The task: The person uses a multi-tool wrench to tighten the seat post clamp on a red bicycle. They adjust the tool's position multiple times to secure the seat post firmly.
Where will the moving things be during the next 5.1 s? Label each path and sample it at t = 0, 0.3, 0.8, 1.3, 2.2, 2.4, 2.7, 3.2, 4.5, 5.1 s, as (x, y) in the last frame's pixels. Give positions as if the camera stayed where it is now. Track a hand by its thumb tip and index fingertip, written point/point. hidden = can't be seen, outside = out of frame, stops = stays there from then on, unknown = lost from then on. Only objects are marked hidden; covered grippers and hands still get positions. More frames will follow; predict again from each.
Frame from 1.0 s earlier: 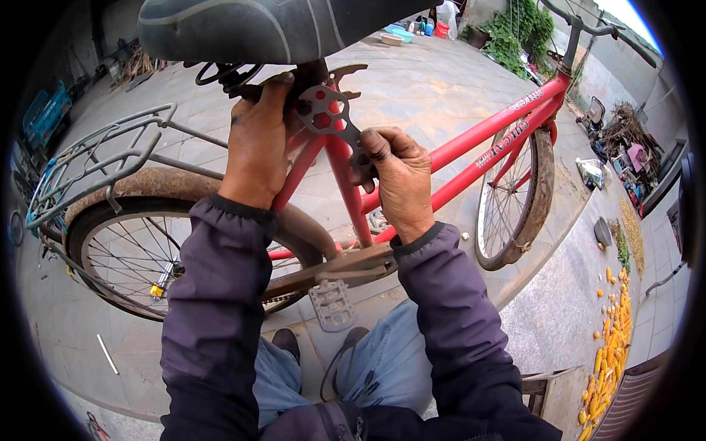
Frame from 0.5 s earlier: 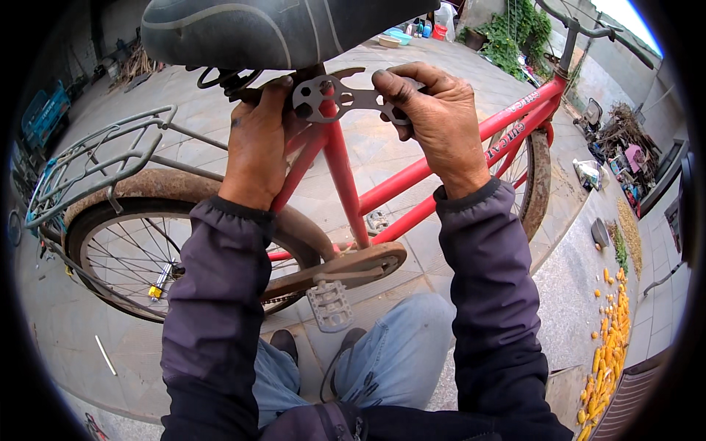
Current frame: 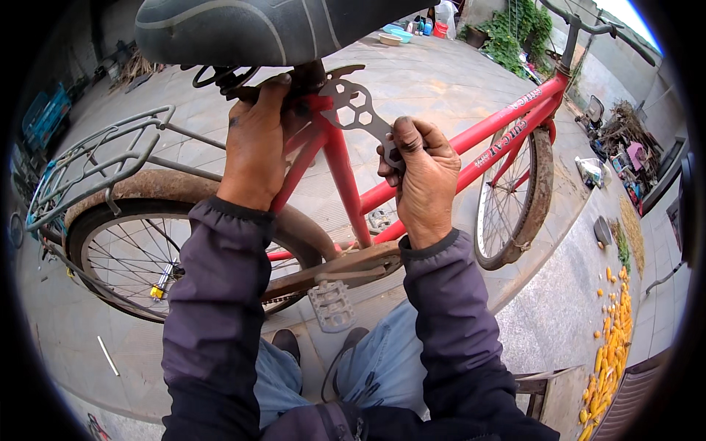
flat metal multi-hole wrench: (373, 123) (340, 144) (335, 143) (348, 104) (318, 144) (317, 143) (310, 146) (303, 144) (322, 130) (323, 125)
left hand: (281, 77)/(299, 81) (282, 81)/(296, 83) (286, 83)/(297, 81) (279, 76)/(302, 79) (279, 82)/(290, 77) (289, 113)/(283, 76) (289, 114)/(289, 80) (288, 117)/(281, 76) (281, 86)/(298, 84) (286, 114)/(289, 81)
right hand: (401, 123)/(393, 126) (356, 154)/(352, 154) (341, 158)/(339, 153) (371, 101)/(367, 101) (320, 154)/(315, 162) (310, 151)/(304, 168) (316, 151)/(296, 171) (303, 147)/(291, 173) (322, 142)/(317, 143) (326, 141)/(324, 144)

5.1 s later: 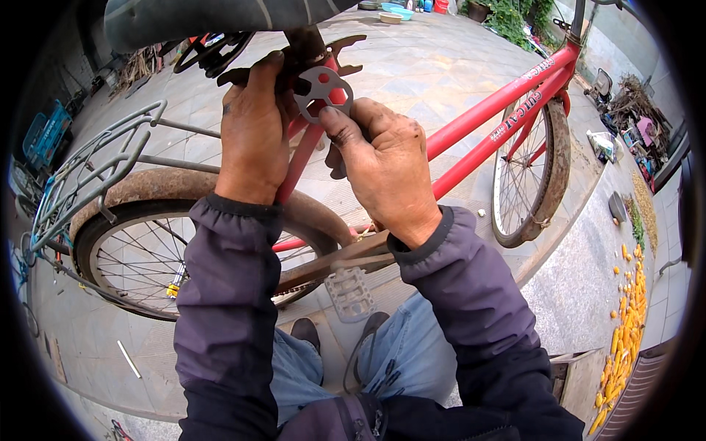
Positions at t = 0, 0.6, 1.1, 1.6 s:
flat metal multi-hole wrench: (327, 104) (328, 103) (330, 94) (325, 70)
dark rusty open-ended spanner: (334, 50) (333, 52) (331, 50) (237, 76)
left hand: (286, 96)/(286, 61) (277, 72)/(285, 62) (276, 66)/(291, 60) (272, 61)/(296, 58)
right hand: (331, 120)/(329, 124) (328, 117)/(329, 127) (336, 107)/(335, 108) (355, 69)/(357, 61)

